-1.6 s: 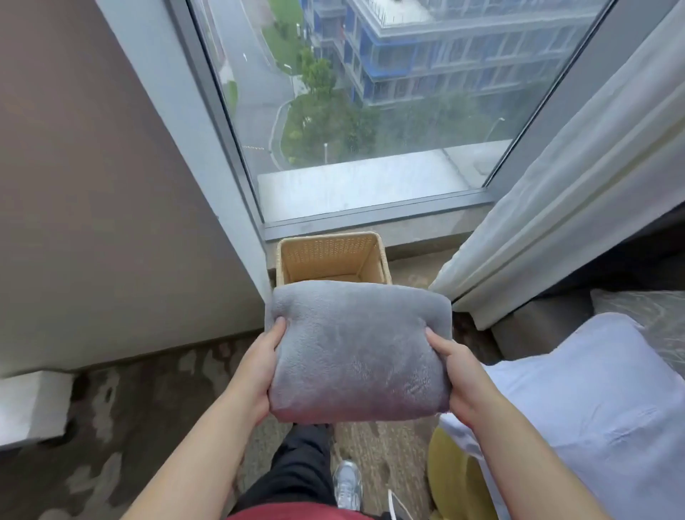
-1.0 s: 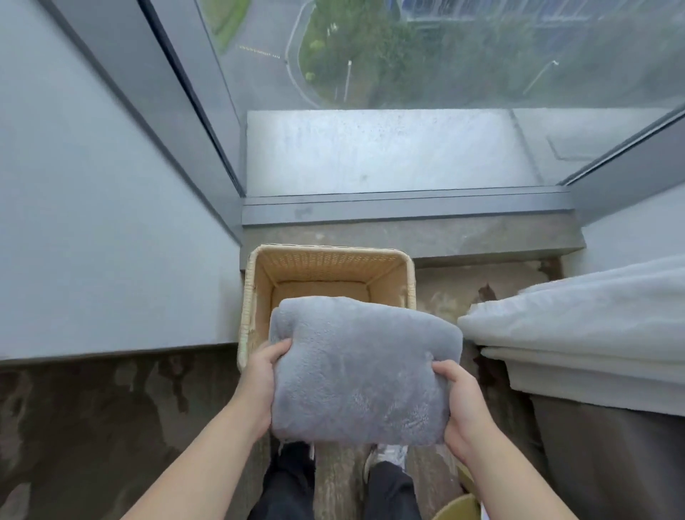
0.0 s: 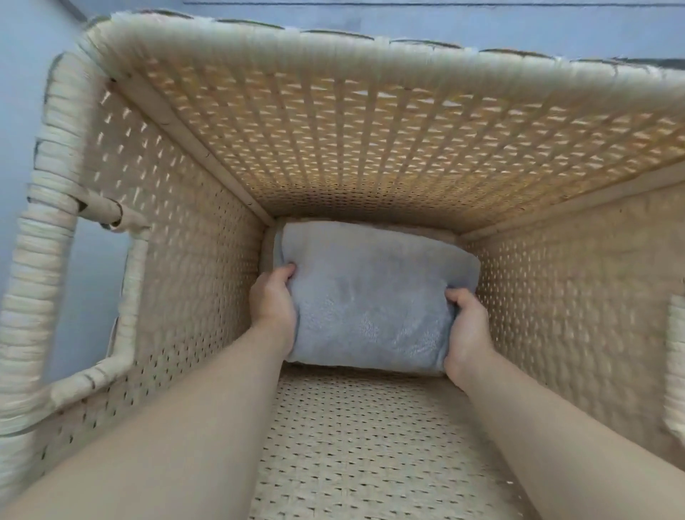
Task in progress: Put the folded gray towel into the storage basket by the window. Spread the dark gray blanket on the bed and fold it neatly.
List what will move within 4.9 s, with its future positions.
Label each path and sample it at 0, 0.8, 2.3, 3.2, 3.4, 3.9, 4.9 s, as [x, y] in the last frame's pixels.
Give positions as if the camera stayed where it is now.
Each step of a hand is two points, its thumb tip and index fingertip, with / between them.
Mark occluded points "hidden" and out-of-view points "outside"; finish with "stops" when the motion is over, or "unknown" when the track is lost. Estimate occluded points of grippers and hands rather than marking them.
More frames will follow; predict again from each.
left hand: [297, 265]/[306, 272] [354, 271]/[345, 236] unknown
right hand: [435, 293]/[414, 294] [378, 323]/[384, 272] unknown

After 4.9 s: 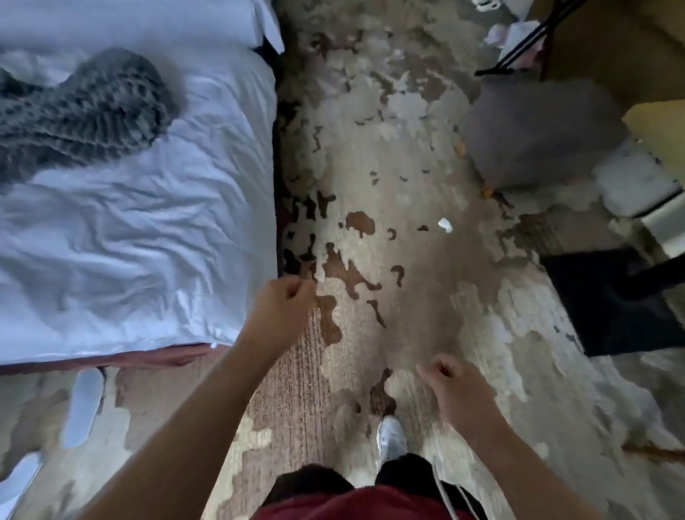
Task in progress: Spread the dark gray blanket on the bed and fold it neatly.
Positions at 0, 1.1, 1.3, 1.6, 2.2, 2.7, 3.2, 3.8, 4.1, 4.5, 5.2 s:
dark gray ribbed blanket: [75, 118] [75, 118] [75, 118] [75, 118] [34, 103] [59, 143] [55, 95] [56, 83] [58, 76] [89, 89] [124, 126]
left hand: [308, 279]/[302, 306] [127, 63]/[129, 65] [139, 119]/[143, 114] [154, 129]/[160, 128] [27, 26]/[18, 17] [65, 146]/[75, 151] [40, 37]/[64, 28] [66, 62]/[56, 50] [65, 52]/[64, 48] [161, 110]/[169, 120] [180, 149]/[162, 165]
right hand: [418, 363]/[432, 387] [232, 85]/[235, 70] [156, 57]/[161, 47] [117, 83]/[115, 73] [95, 40]/[89, 44] [149, 56]/[146, 46] [39, 7]/[51, 27] [48, 8]/[44, 5] [109, 42]/[106, 32] [175, 59]/[175, 52] [162, 83]/[160, 83]

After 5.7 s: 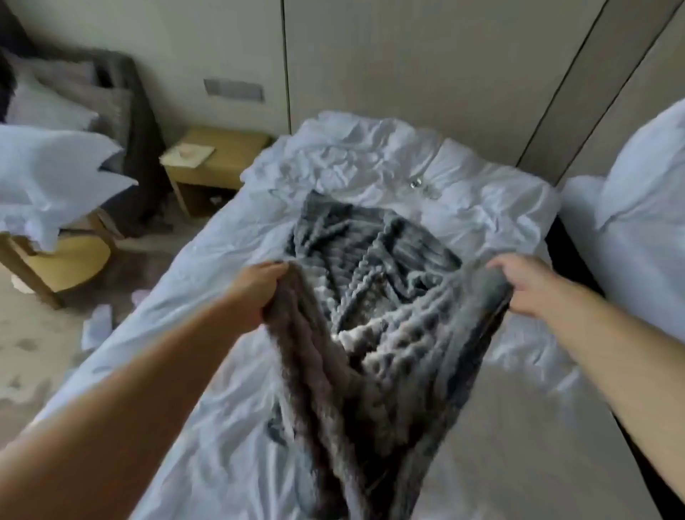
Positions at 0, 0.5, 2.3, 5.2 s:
dark gray ribbed blanket: [380, 343] [425, 126] [359, 433] [333, 453]
left hand: [283, 266]/[292, 273] [122, 137]/[149, 136] [200, 515]/outside outside
right hand: [483, 280]/[477, 277] outside/[649, 249] outside outside

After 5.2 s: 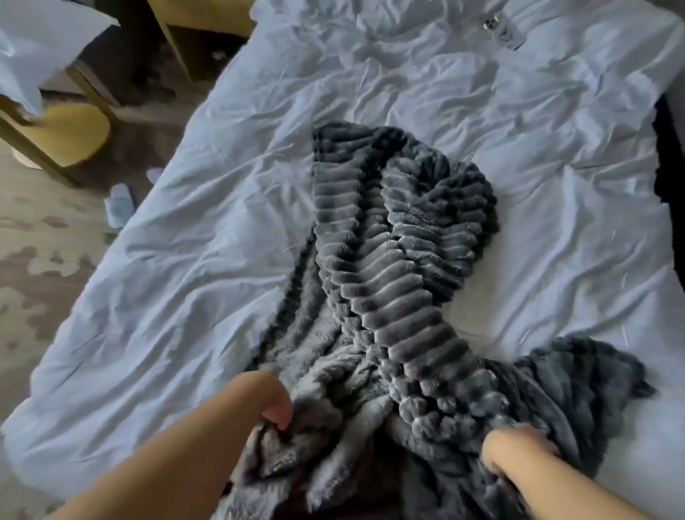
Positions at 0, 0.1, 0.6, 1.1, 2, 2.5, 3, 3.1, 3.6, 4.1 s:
dark gray ribbed blanket: [401, 343] [399, 340] [388, 322] [413, 285] [407, 303] [416, 356] outside outside [421, 167] [433, 248]
left hand: [278, 421]/[260, 429] [283, 357]/[285, 360] [319, 329]/[324, 312] [379, 238]/[379, 220] [359, 264]/[367, 262] [354, 368]/[343, 374] outside outside [394, 248]/[370, 237] [379, 232]/[373, 236]
right hand: [493, 430]/[513, 420] [458, 372]/[464, 359] [435, 298]/[432, 305] [471, 229]/[486, 207] [466, 299]/[467, 300] [427, 412]/[432, 425] outside outside [492, 263]/[521, 272] [524, 236]/[522, 255]

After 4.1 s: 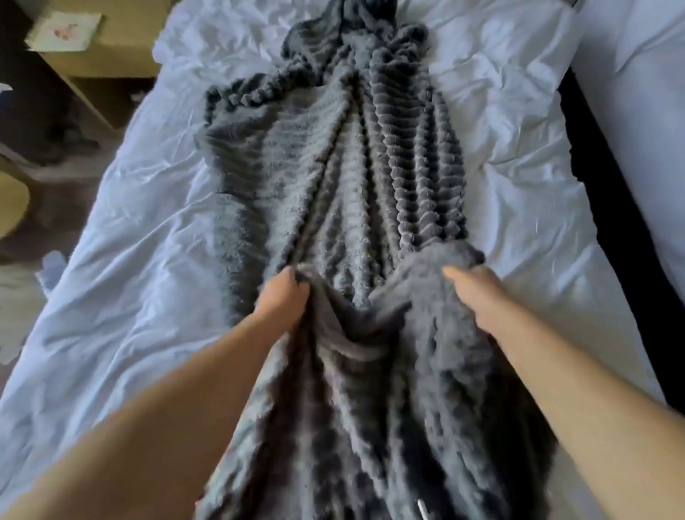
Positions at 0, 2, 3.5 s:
dark gray ribbed blanket: [359, 284] [381, 242] [387, 242]
left hand: [298, 282]/[294, 285] outside/[86, 191] [613, 314]/[545, 367]
right hand: [433, 265]/[437, 282] outside [525, 353]/[479, 323]

